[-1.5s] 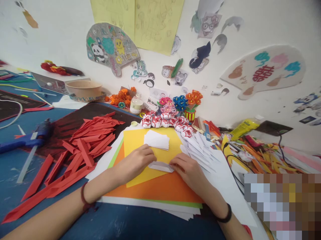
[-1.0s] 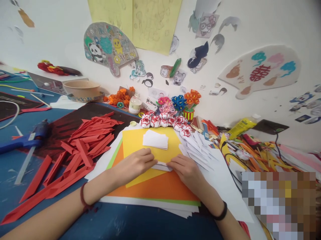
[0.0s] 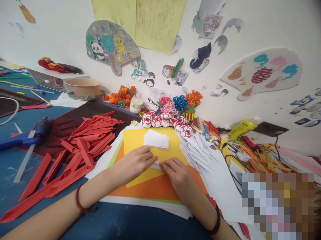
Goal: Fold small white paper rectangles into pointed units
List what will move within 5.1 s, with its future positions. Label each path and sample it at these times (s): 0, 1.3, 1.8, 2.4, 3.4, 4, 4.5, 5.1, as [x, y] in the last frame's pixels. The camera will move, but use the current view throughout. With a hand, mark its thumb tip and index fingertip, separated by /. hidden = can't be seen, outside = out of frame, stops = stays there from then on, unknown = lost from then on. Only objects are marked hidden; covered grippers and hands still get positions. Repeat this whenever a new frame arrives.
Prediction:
left hand: [153, 163]/[154, 164] [156, 164]/[152, 164] [150, 156]/[146, 158] [159, 160]/[155, 161] [156, 162]/[152, 166] [154, 161]/[153, 165] [151, 164]/[152, 168] [155, 163]/[154, 166]
right hand: [164, 166]/[160, 166] [171, 169]/[163, 169] [171, 169]/[165, 172] [170, 167]/[165, 163] [168, 166]/[167, 170] [170, 166]/[171, 172] [176, 173]/[167, 171] [170, 169]/[170, 174]

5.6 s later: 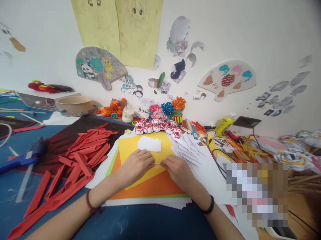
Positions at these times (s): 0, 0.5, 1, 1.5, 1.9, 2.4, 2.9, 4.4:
folded white paper strip: [157, 163] [155, 163] [157, 166] [157, 166] [190, 142] hidden hidden hidden
white paper rectangle: [150, 144] [150, 144] [150, 144] [150, 144] [150, 144] [151, 144] [150, 152] [147, 160]
left hand: [156, 164]/[151, 165] [151, 160]/[148, 164] [156, 166]/[155, 170] [154, 165]/[150, 168] [145, 148]/[147, 144] [143, 145]/[144, 146] [147, 146]/[148, 146] [153, 150]/[152, 156]
right hand: [162, 164]/[161, 168] [161, 161]/[161, 169] [158, 167]/[157, 171] [161, 163]/[160, 168] [191, 144]/[189, 137] [175, 149]/[170, 143] [153, 148]/[152, 155] [152, 155]/[152, 166]

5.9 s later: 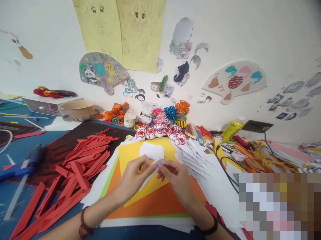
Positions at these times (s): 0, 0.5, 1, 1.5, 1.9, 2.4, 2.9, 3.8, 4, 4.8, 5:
white paper rectangle: [152, 171] [151, 173] [150, 174] [151, 181] [151, 193] [156, 189] [157, 184] [158, 177] [162, 172] [162, 164] [163, 167]
left hand: [156, 164]/[149, 172] [158, 165]/[149, 173] [158, 165]/[148, 173] [159, 166]/[152, 175] [156, 165]/[152, 173] [159, 168]/[149, 180] [160, 168]/[152, 181] [161, 171]/[151, 183] [162, 175]/[157, 187] [158, 167]/[155, 183] [160, 169]/[157, 186]
right hand: [159, 164]/[157, 169] [159, 165]/[156, 171] [158, 166]/[156, 172] [158, 165]/[158, 175] [156, 171]/[158, 182] [160, 169]/[163, 180] [161, 166]/[164, 178] [166, 162]/[167, 171] [170, 159]/[171, 167] [165, 161]/[158, 160] [165, 163]/[159, 163]

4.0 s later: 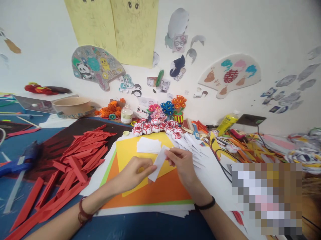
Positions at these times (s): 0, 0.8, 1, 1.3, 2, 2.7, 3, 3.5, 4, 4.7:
white paper rectangle: [158, 164] [158, 157] [158, 159] [161, 154] [152, 168] [150, 169] [151, 171] [155, 165] [156, 171] [157, 172]
left hand: [158, 167]/[153, 178] [154, 160]/[151, 175] [156, 162]/[153, 178] [151, 159]/[142, 176] [150, 156]/[148, 163] [146, 154]/[146, 157] [147, 161]/[152, 157] [150, 154]/[150, 156] [152, 160]/[149, 160] [152, 162]/[150, 161]
right hand: [165, 152]/[166, 160] [160, 154]/[154, 154] [160, 156]/[155, 156] [163, 151]/[158, 155] [150, 168]/[150, 167] [150, 163]/[148, 158] [151, 160]/[149, 162] [155, 160]/[153, 164] [152, 162]/[151, 167] [152, 162]/[157, 172]

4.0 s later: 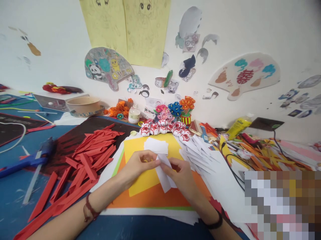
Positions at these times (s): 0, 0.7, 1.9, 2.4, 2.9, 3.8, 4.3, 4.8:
white paper rectangle: [165, 173] [166, 174] [167, 174] [167, 173] [167, 173] [168, 171] [167, 152] [160, 149]
left hand: [161, 161]/[158, 161] [162, 163]/[159, 162] [160, 158]/[160, 160] [159, 156]/[158, 162] [159, 159]/[155, 168] [160, 162]/[158, 165] [161, 157]/[158, 162] [162, 161]/[151, 169]
right hand: [161, 163]/[160, 169] [161, 163]/[166, 173] [163, 164]/[161, 169] [162, 165]/[161, 169] [162, 164]/[163, 170] [163, 164]/[161, 166] [161, 161]/[159, 162] [165, 159]/[166, 163]

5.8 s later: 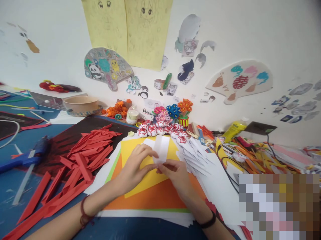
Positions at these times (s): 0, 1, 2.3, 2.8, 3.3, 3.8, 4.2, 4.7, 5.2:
white paper rectangle: [160, 150] [163, 154] [165, 157] [168, 155] [166, 161] [156, 172] [156, 174] [158, 172] [158, 173]
left hand: [156, 163]/[158, 160] [156, 159]/[154, 166] [157, 161]/[154, 172] [160, 166]/[158, 177] [160, 170]/[152, 181] [153, 157]/[152, 162] [151, 161]/[153, 161] [154, 156]/[154, 161] [157, 161]/[154, 163]
right hand: [158, 163]/[155, 168] [158, 163]/[154, 164] [159, 166]/[157, 167] [160, 164]/[158, 167] [165, 158]/[164, 164] [154, 168]/[154, 176] [156, 166]/[155, 174] [157, 166]/[157, 174] [157, 166]/[158, 175]

